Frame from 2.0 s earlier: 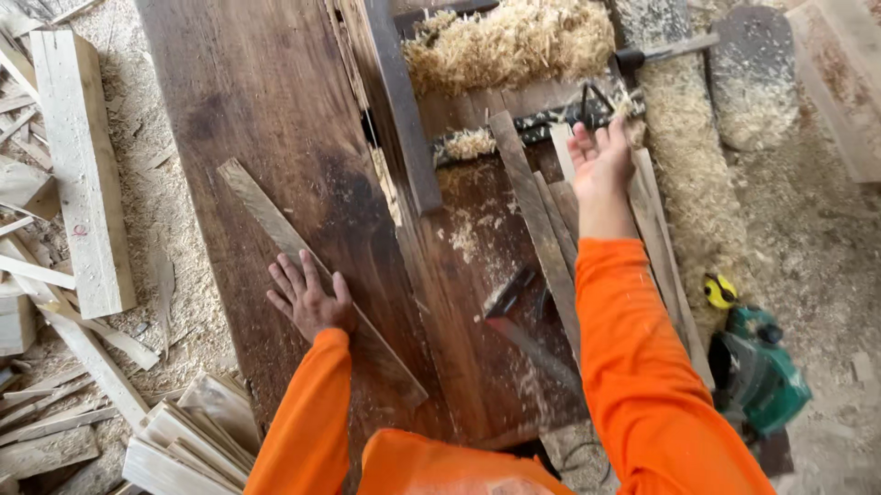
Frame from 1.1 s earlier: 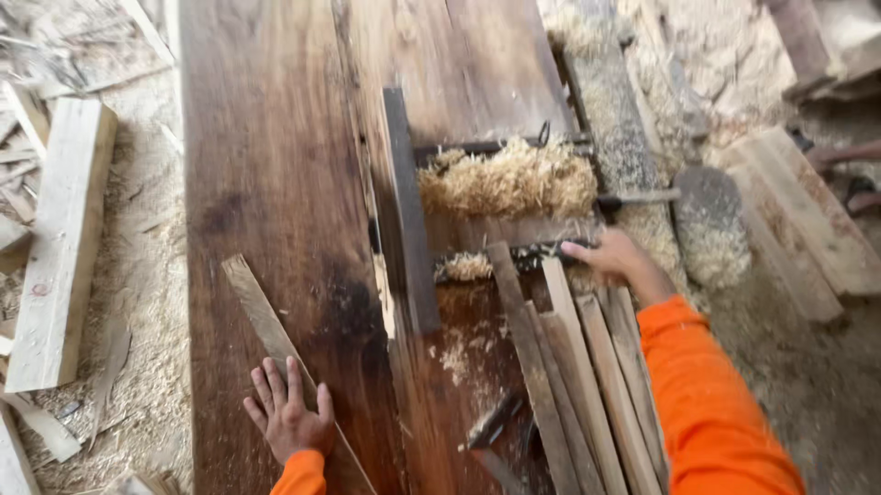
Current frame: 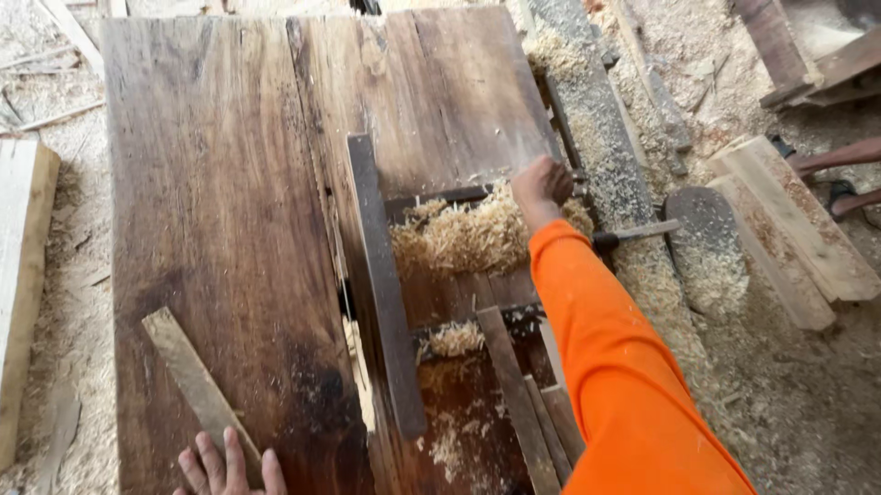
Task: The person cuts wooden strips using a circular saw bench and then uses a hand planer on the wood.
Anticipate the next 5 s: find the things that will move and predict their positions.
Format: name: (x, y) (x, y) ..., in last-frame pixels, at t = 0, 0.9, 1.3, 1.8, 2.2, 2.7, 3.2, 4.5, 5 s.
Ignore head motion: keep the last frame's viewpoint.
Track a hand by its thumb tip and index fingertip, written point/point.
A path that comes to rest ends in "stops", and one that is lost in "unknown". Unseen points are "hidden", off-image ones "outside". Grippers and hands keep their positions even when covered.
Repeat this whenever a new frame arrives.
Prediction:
black loop clamp handle: (557, 173) (510, 156) (523, 183) (541, 183) (527, 176) (528, 184) stops
left hand: (268, 446)/(227, 432) (273, 439)/(232, 417) (273, 449)/(233, 424) (273, 450)/(233, 425) (273, 452)/(232, 428) (275, 451)/(235, 425) (275, 451)/(234, 425) (285, 448)/(243, 423) (282, 447)/(241, 422)
right hand: (525, 167)/(533, 176) (523, 170)/(521, 158) (519, 177)/(523, 166) (535, 168)/(554, 187) (526, 181)/(558, 185) (433, 210)/(416, 188) (421, 225)/(397, 203) (431, 251)/(408, 226) (416, 311)/(398, 276)

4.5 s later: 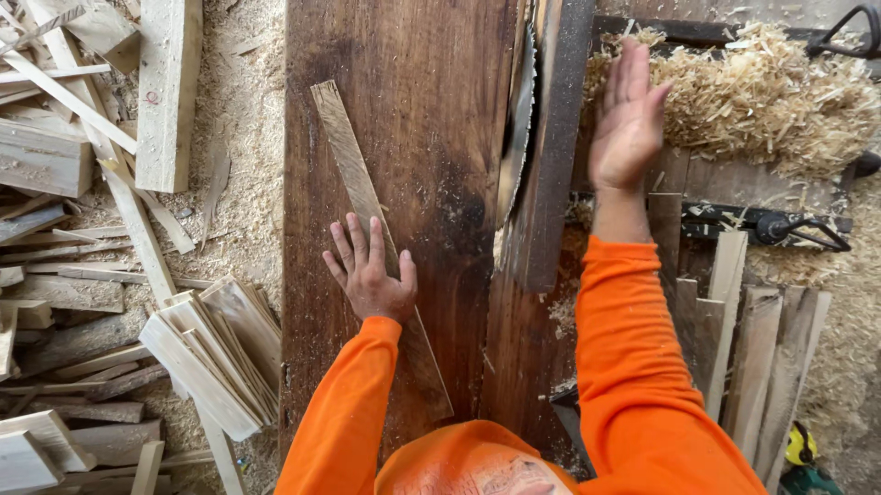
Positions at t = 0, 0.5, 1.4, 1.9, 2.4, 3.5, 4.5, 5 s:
dark wooden saw fence: (557, 124) (557, 118) (557, 116) (545, 115) (552, 114) (564, 105) stops
left hand: (405, 252)/(374, 215) (403, 250)/(372, 214) (409, 248)/(376, 210) (520, 281)/(497, 247) (520, 278)/(501, 247) (522, 282)/(505, 249) (521, 275)/(505, 239) (523, 275)/(509, 237)
right hand: (658, 90)/(629, 45) (615, 162)/(597, 111) (589, 162)/(568, 117) (623, 171)/(605, 122) (586, 156)/(567, 129) (639, 132)/(636, 91) (802, 59)/(827, 67) unknown

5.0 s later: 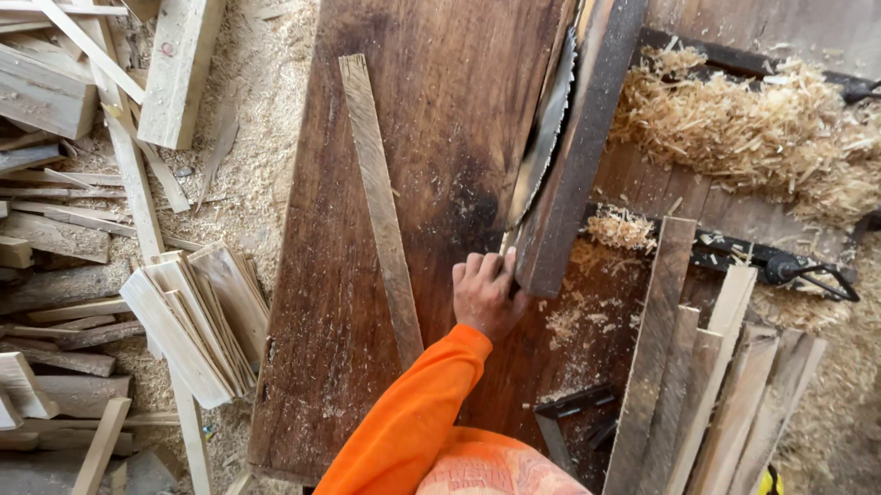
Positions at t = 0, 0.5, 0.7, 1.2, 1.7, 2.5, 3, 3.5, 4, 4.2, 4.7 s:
thin wooden strip: (385, 227) (385, 227) (385, 227) (385, 227) (385, 227) (385, 227) (385, 227) (385, 227) (371, 259) (332, 345) (334, 370)
black loop clamp handle: (822, 279) (822, 279) (814, 284) (820, 325) (811, 265) (836, 281) stops
black loop clamp handle: outside outside outside outside outside (874, 65) hidden hidden hidden hidden hidden
left hand: (521, 289)/(511, 250) (519, 291)/(512, 256) (513, 287)/(506, 259) (510, 304)/(496, 275) (418, 252)/(367, 219) (416, 245)/(371, 211) (417, 246)/(372, 211) (416, 245)/(368, 215) (390, 277)/(353, 244) (347, 353)/(326, 335) (350, 371)/(343, 350)

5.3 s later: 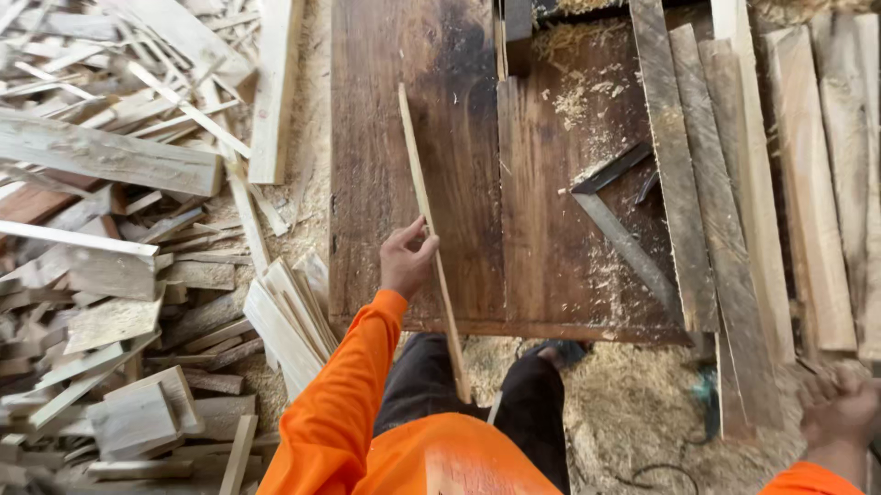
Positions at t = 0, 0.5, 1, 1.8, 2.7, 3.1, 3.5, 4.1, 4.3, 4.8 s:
thin wooden strip: (432, 241) (480, 244) (504, 186) (497, 71) (519, 305) (718, 434) (522, 228) (526, 163) (528, 144) (524, 101)
left hand: (433, 242)/(421, 217) (489, 255)/(481, 226) (511, 222)/(505, 181) (427, 252)/(425, 221) (474, 326)/(501, 288) (616, 492)/(612, 470) (533, 262)/(516, 224) (538, 232)/(529, 192) (540, 221)/(532, 181) (533, 168)/(525, 135)
right hand: (878, 373)/(843, 358) (474, 373)/(492, 351) (491, 312)/(503, 303) (498, 179)/(505, 176) (521, 446)/(532, 443) outside (519, 353)/(528, 341) (520, 286)/(530, 279) (519, 273)/(527, 268) (520, 210)/(528, 206)

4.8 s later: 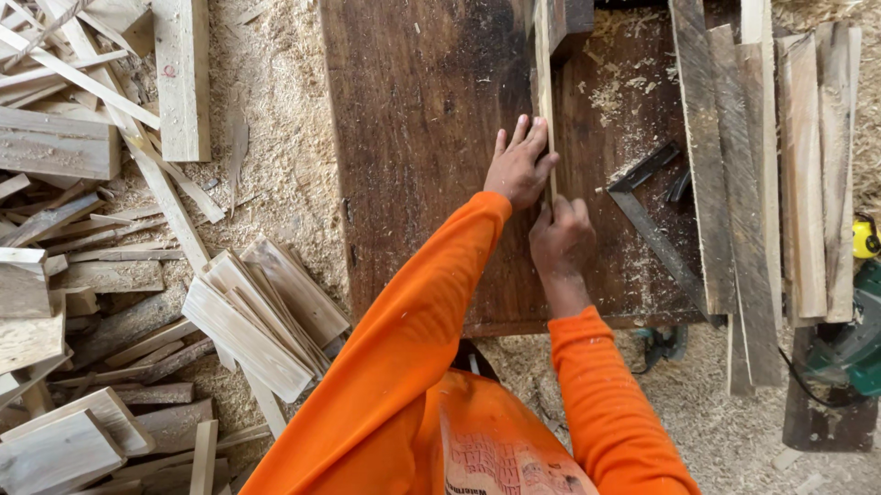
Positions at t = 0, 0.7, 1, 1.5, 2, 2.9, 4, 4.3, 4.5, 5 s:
thin wooden strip: (545, 89) (547, 137) (620, 265) (644, 228) (559, 216) (557, 182) (533, 88) (532, 67) (532, 51) (538, 99)
left hand: (552, 159)/(539, 123) (485, 252)/(482, 222) (481, 252)/(479, 220) (480, 250)/(476, 217) (478, 251)/(476, 218) (561, 232)/(549, 188) (446, 217)/(435, 185) (447, 216)/(435, 183) stops
right hand: (547, 204)/(554, 199) (554, 267)/(560, 270) (583, 362)/(573, 369) (592, 292)/(577, 295) (544, 294)/(536, 301) (551, 294)/(561, 284) (533, 183)/(540, 182) (532, 145)/(538, 152) (531, 113)/(535, 119) (538, 204)/(544, 197)

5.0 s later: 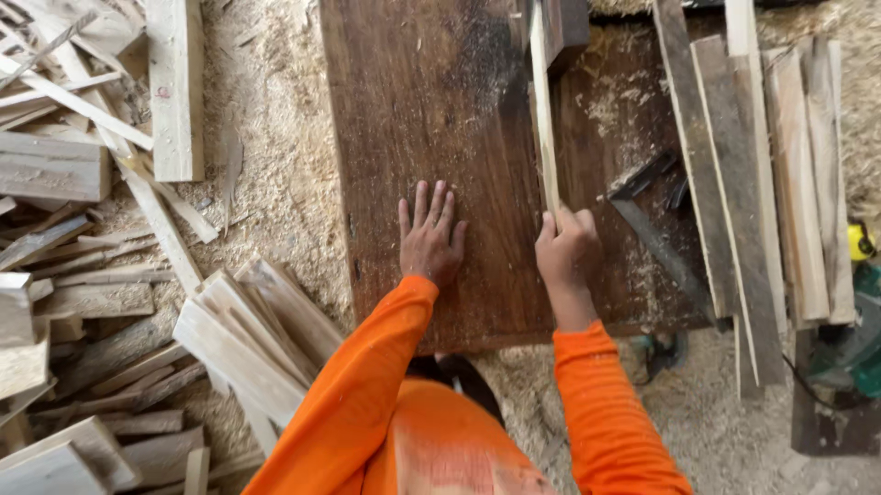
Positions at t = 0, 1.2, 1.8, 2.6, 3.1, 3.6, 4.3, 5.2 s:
thin wooden strip: (545, 103) (538, 54) (490, 234) (380, 168) stops
weathered thin wooden strip: (739, 213) (739, 213) (739, 213) (548, 256) (524, 213) (541, 158) (541, 117) (533, 72)
left hand: (461, 217)/(447, 186) (462, 214)/(447, 182) (534, 270)/(521, 223) (509, 261)/(499, 225) (533, 252)/(522, 214) (551, 219)/(539, 177) (545, 172)/(534, 136) (545, 148)/(531, 107)
right hand: (546, 206)/(552, 199) (544, 151)/(545, 155) (671, 323)/(699, 316) (604, 376)/(608, 382) (559, 338)/(567, 342) (548, 284)/(561, 272) (541, 240)/(553, 229) (529, 170)/(541, 168)

